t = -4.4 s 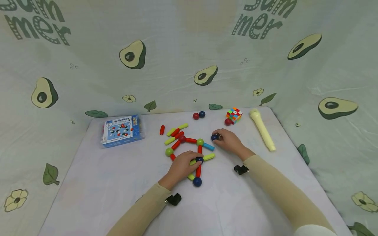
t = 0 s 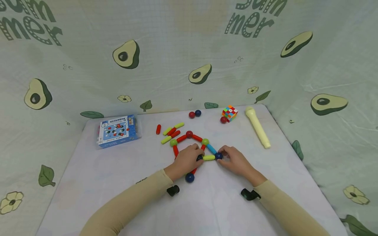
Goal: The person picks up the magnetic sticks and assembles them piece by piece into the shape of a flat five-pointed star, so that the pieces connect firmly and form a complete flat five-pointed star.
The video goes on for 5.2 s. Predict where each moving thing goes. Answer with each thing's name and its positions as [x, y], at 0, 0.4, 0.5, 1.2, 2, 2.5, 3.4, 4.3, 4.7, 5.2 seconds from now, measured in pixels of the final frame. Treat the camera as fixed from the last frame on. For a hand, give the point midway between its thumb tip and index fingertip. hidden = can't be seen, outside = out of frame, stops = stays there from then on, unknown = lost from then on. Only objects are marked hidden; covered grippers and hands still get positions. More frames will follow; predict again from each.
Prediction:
dark blue magnetic ball: [219, 156] [218, 162] [214, 164] [203, 175] stops
lime green magnetic stick: [180, 125] [180, 125] [180, 125] [180, 125] [180, 125] [180, 125] [178, 126] [180, 125] [180, 126] [189, 125]
red magnetic stick: [172, 131] [172, 131] [172, 131] [172, 131] [172, 131] [172, 131] [172, 131] [172, 131] [172, 131] [179, 127]
left hand: [205, 161] [203, 158] [200, 156] [211, 156] stops
right hand: [220, 159] [219, 166] [216, 168] [211, 175] [212, 145] [198, 128] [182, 126] [183, 125] [184, 126] [193, 126]

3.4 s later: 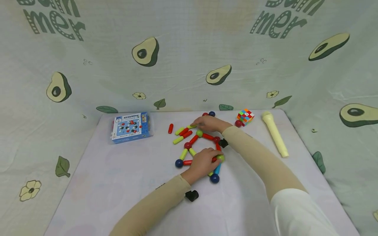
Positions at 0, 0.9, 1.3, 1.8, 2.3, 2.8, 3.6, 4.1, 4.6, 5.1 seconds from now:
lime green magnetic stick: [192, 127] [193, 126] [193, 126] [203, 126] [222, 132] [238, 145] [241, 149] [240, 158] [229, 160] [226, 160]
red magnetic stick: [184, 132] [185, 131] [185, 131] [193, 128] [211, 130] [229, 140] [229, 145] stops
right hand: [196, 127] [196, 126] [197, 127] [207, 127] [227, 135] [245, 150] [240, 149] [240, 161] [228, 164] [225, 162]

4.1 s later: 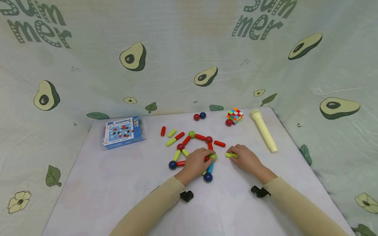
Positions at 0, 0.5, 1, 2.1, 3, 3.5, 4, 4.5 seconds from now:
lime green magnetic stick: [231, 155] [220, 158] stops
right hand: [231, 158] [219, 162] [216, 160] [219, 147] [215, 148] [222, 139] [232, 127] [233, 128]

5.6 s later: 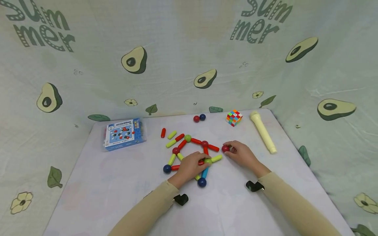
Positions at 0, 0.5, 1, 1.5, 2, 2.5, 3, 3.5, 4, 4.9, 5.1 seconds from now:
magnetic stick and ball star frame: [191, 155] [191, 155] [194, 156] [194, 156] [195, 157] [197, 157] [207, 150] stops
dark blue magnetic ball: [202, 182] [202, 182] [202, 182] [202, 182] [202, 184] [200, 185] [194, 178] [189, 172] [183, 166] stops
lime green magnetic stick: [217, 158] [217, 158] [217, 158] [217, 158] [216, 158] [219, 162] [223, 166] [216, 168] [215, 171] stops
red magnetic stick: [214, 147] [214, 147] [213, 148] [215, 148] [216, 150] [220, 153] [228, 157] [223, 162] [222, 165] stops
red magnetic ball: [226, 149] [225, 153] [225, 153] [224, 152] [224, 153] [229, 158] [234, 167] [226, 173] [223, 175] stops
left hand: [212, 164] [212, 164] [213, 149] [215, 149] [216, 152] [214, 167] [216, 165] [211, 163] [218, 160] stops
right hand: [226, 150] [225, 155] [226, 155] [225, 154] [224, 154] [229, 160] [234, 170] [226, 176] [224, 178] [222, 157] [222, 157]

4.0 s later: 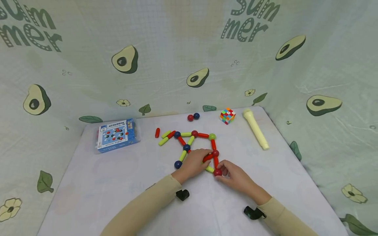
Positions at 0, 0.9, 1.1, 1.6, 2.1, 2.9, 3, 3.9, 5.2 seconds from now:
left hand: [212, 158] [212, 158] [212, 158] [183, 140] [163, 143] [165, 140] [167, 141] [166, 148] [164, 145]
right hand: [218, 176] [216, 155] stops

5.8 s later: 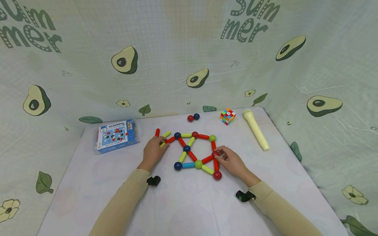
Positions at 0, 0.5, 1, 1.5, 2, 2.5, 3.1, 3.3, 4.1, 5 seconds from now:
magnetic stick and ball star frame: [200, 150] [200, 151] [200, 151] [200, 151] [200, 151] [201, 151] [202, 150] [202, 148] [206, 146] [208, 148]
dark blue magnetic ball: [178, 166] [179, 168] [180, 169] [180, 169] [180, 169] [183, 170] [188, 171] [194, 170] [221, 168] hidden
lime green magnetic stick: [208, 169] [210, 170] [210, 170] [210, 169] [210, 169] [213, 169] [217, 165] [219, 159] [226, 143] [223, 137]
red magnetic stick: [216, 165] [218, 165] [218, 165] [218, 165] [218, 165] [220, 163] [223, 159] [224, 151] [223, 135] [216, 132]
red magnetic ball: [217, 175] [220, 175] [220, 174] [220, 175] [220, 175] [223, 173] [229, 168] [230, 158] [231, 137] [224, 130]
joined red and green magnetic stick pair: [166, 143] [165, 144] [165, 144] [167, 142] [166, 142] [167, 143] hidden hidden [160, 149] [160, 149]
left hand: [167, 144] [165, 145] [165, 146] [172, 142] [171, 142] [172, 141] [177, 143] [175, 145] [187, 166] [197, 177]
right hand: [217, 156] [216, 156] [216, 155] [216, 155] [216, 155] [218, 154] [225, 163] [229, 157] [221, 155] [210, 159]

